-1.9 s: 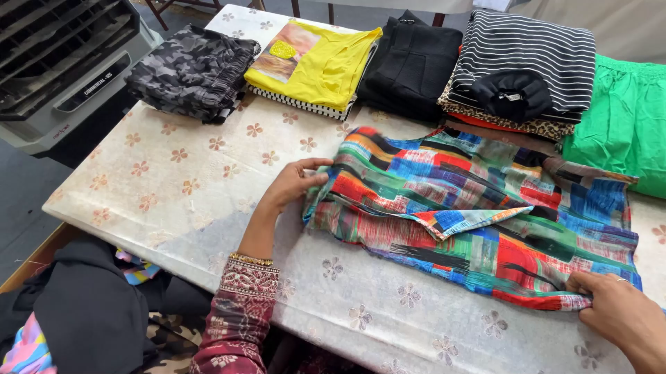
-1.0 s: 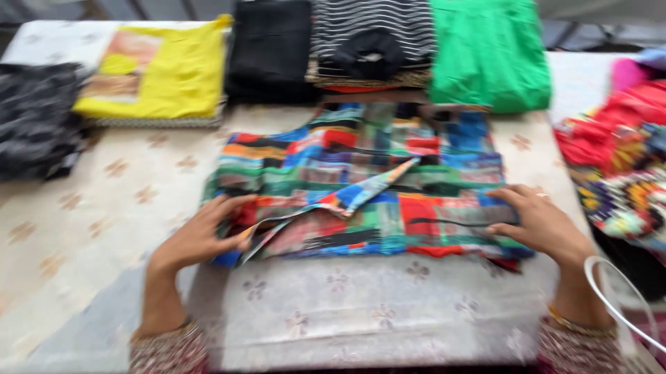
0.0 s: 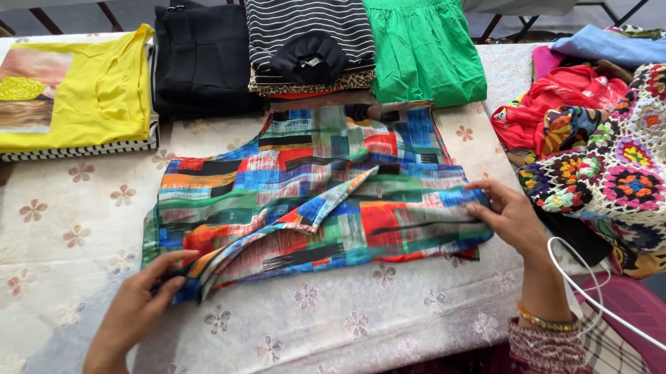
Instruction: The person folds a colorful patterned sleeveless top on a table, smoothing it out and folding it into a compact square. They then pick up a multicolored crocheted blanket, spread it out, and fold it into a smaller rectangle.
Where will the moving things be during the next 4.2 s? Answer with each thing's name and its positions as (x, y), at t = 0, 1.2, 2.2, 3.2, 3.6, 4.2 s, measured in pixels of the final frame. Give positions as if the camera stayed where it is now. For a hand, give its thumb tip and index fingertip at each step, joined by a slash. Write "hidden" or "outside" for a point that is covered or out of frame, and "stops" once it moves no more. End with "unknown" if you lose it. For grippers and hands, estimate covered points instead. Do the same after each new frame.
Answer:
colorful patterned sleeveless top: (317, 195) (316, 215) (318, 218) (324, 226) (326, 225) (320, 226)
left hand: (183, 283)/(191, 254) (166, 299)/(176, 290) (143, 310)/(148, 296) (226, 330)/(207, 284) (194, 313)/(216, 279) (155, 337)/(176, 312)
right hand: (469, 208)/(466, 189) (451, 197)/(453, 185) (482, 240)/(481, 219) (343, 264)/(328, 228) (441, 221)/(444, 209) (514, 326)/(500, 317)

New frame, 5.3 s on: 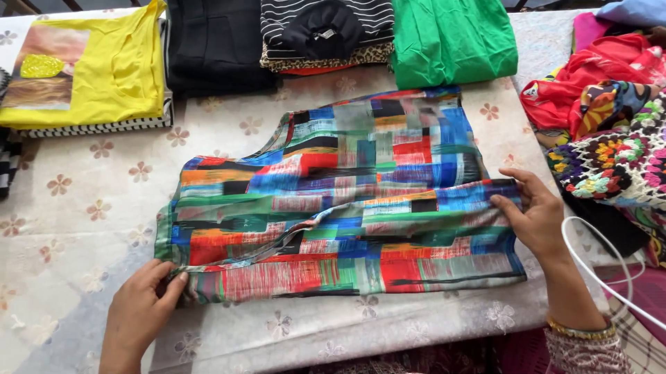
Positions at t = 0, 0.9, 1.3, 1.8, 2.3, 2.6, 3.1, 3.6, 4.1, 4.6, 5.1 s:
colorful patterned sleeveless top: (343, 203) (353, 209) (402, 191) (367, 200) (367, 202) (371, 203) (361, 196) (350, 206) (345, 205) (350, 218) (341, 216)
left hand: (183, 275)/(174, 272) (221, 281)/(196, 253) (379, 274)/(383, 247) (226, 222)/(195, 199) (227, 219)/(195, 195) (234, 221)/(203, 185) (320, 158)/(330, 150) (308, 144)/(311, 125) (291, 134)/(300, 126) (315, 216)/(310, 204) (309, 218)/(318, 203)
right hand: (494, 199)/(502, 171) (344, 288)/(316, 246) (349, 267)/(328, 239) (340, 281)/(315, 247) (298, 270)/(282, 236) (281, 269)/(255, 232) (286, 258)/(275, 226) (374, 135)/(365, 107) (471, 107)/(460, 98) (500, 179)/(486, 175) (490, 194)/(480, 158)

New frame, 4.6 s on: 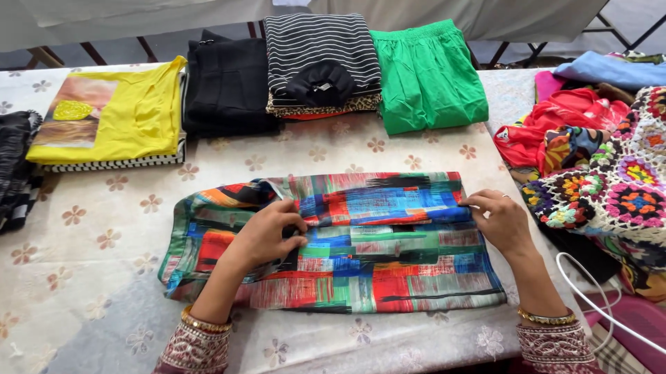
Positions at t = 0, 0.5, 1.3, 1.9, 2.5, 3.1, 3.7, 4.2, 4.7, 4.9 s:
colorful patterned sleeveless top: (338, 244) (330, 242) (327, 247) (326, 244) (356, 246) (349, 251) (351, 249) (345, 251) (343, 245) (343, 241)
left hand: (305, 242)/(301, 230) (300, 244)/(308, 229) (286, 260)/(309, 247) (309, 238)/(303, 229) (290, 215)/(293, 210) (291, 243)/(295, 242) (296, 246)/(300, 245) (212, 222)/(204, 208) (215, 194)/(192, 174) (219, 195)/(205, 181)
right hand: (473, 207)/(461, 203) (466, 220)/(454, 188) (466, 255)/(456, 226) (453, 250)/(463, 251) (456, 220)/(455, 217) (474, 235)/(467, 230) (347, 246)/(337, 230) (298, 280)/(281, 233) stops

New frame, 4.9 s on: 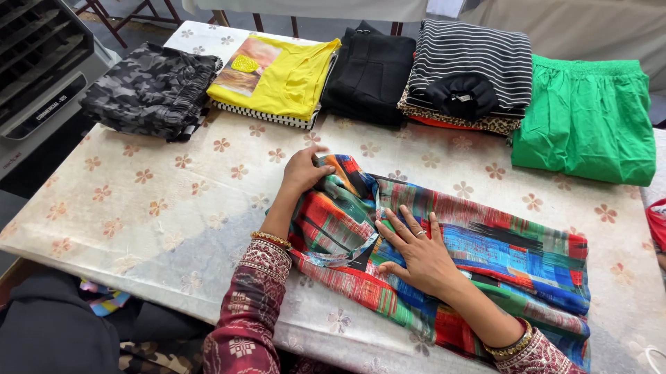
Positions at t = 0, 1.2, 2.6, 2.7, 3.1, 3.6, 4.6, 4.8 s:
colorful patterned sleeveless top: (432, 255) (425, 255) (425, 250) (426, 249) (422, 253) (423, 252) (420, 243) (423, 243)
left hand: (332, 169)/(325, 153) (305, 158)/(310, 162) (318, 162)/(310, 152) (317, 159)/(309, 152) (313, 153)/(309, 151) (315, 156)/(305, 148) (269, 243)/(269, 236) (275, 230)/(270, 229)
right hand: (377, 271)/(378, 221) (377, 267)/(377, 221) (366, 185)/(364, 159) (384, 186)/(387, 163) (511, 230)/(523, 223) (385, 213)/(374, 179) (307, 224)/(301, 180) (307, 222)/(301, 181)

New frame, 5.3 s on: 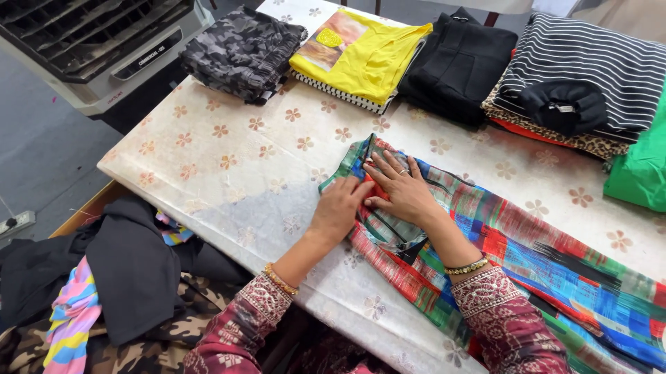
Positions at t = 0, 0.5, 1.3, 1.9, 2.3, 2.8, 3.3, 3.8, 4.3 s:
colorful patterned sleeveless top: (489, 260) (494, 257) (482, 258) (459, 259) (461, 258) (468, 267) (474, 265) (470, 259) (467, 258)
left hand: (355, 199)/(368, 178) (350, 194)/(366, 161) (379, 147)/(388, 146) (405, 186)/(409, 163) stops
right hand: (365, 203)/(365, 164) (355, 225)/(366, 165) (356, 223)/(363, 179) (606, 348)/(608, 337) (650, 323)/(654, 318) (625, 348)/(637, 333) outside (639, 365)/(628, 357) (605, 333)/(607, 327)

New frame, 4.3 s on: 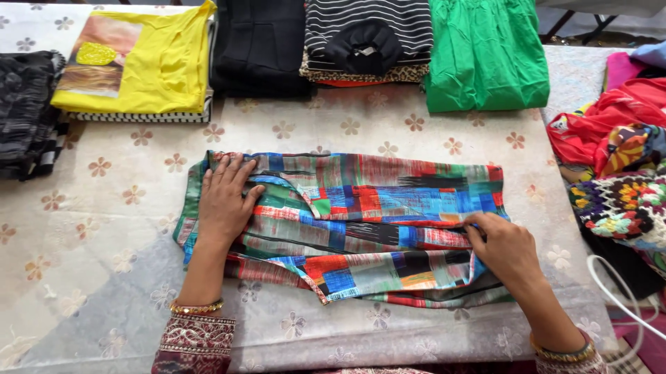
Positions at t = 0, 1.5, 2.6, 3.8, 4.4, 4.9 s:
right hand: (467, 229)/(467, 223) (360, 248)/(356, 229) (482, 209)/(482, 202) (369, 200)/(370, 176) (475, 203)/(495, 186) (484, 234)/(498, 178)

